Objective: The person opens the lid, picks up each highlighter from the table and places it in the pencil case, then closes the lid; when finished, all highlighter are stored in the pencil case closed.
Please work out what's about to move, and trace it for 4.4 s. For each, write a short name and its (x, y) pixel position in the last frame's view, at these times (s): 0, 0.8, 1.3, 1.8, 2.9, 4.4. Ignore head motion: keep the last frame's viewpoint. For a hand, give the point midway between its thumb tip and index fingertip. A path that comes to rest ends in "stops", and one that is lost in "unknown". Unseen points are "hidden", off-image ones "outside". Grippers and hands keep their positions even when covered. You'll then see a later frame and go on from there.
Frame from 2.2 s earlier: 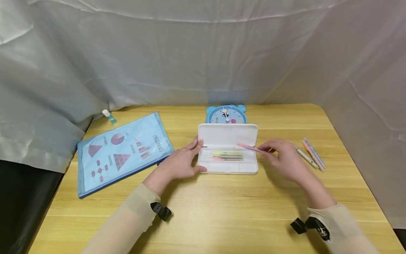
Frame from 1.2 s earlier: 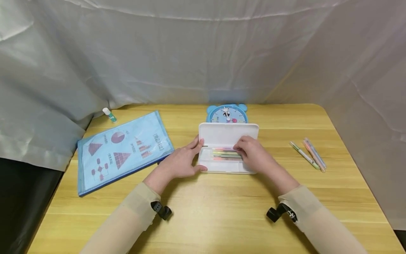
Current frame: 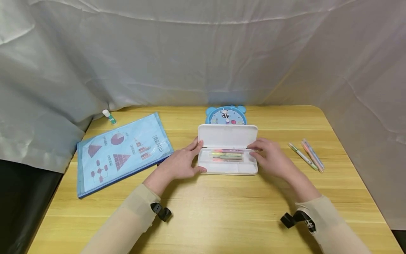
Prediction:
green highlighter: (303, 157) (303, 157) (303, 156) (302, 157) (272, 150) (219, 169)
right hand: (250, 151) (297, 155) (310, 163) (307, 164) (280, 155) (227, 169)

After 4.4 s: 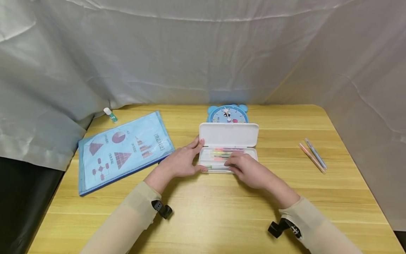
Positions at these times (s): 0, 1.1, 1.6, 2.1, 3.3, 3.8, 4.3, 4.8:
orange highlighter: (312, 158) (312, 158) (312, 158) (312, 157) (280, 150) (244, 155) (226, 161) (219, 165)
right hand: (228, 168) (286, 154) (314, 158) (317, 165) (289, 156) (255, 159) (235, 162) (228, 165)

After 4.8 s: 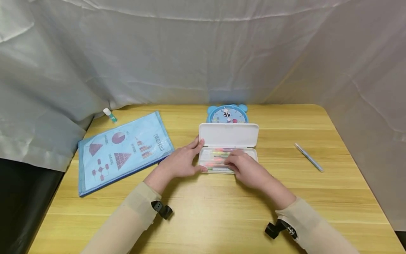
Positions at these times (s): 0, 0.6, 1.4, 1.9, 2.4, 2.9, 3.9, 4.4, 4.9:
blue highlighter: (309, 157) (309, 157) (309, 157) (309, 157) (309, 156) (308, 157) (281, 140) (253, 146) (229, 155)
right hand: (227, 165) (228, 166) (259, 158) (295, 156) (314, 162) (316, 163) (291, 148) (263, 150) (237, 157)

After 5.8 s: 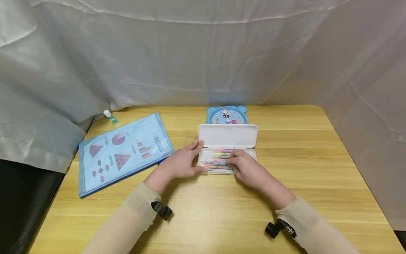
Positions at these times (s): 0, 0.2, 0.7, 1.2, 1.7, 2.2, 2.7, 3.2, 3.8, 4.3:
white pencil case: (228, 150) (228, 150) (228, 150) (228, 150) (228, 150) (228, 150) (228, 150) (228, 152) (228, 158) (228, 159)
right hand: (228, 165) (228, 164) (246, 144) (260, 124) (254, 127) (254, 128) (254, 129) (256, 133) (257, 146) (255, 150)

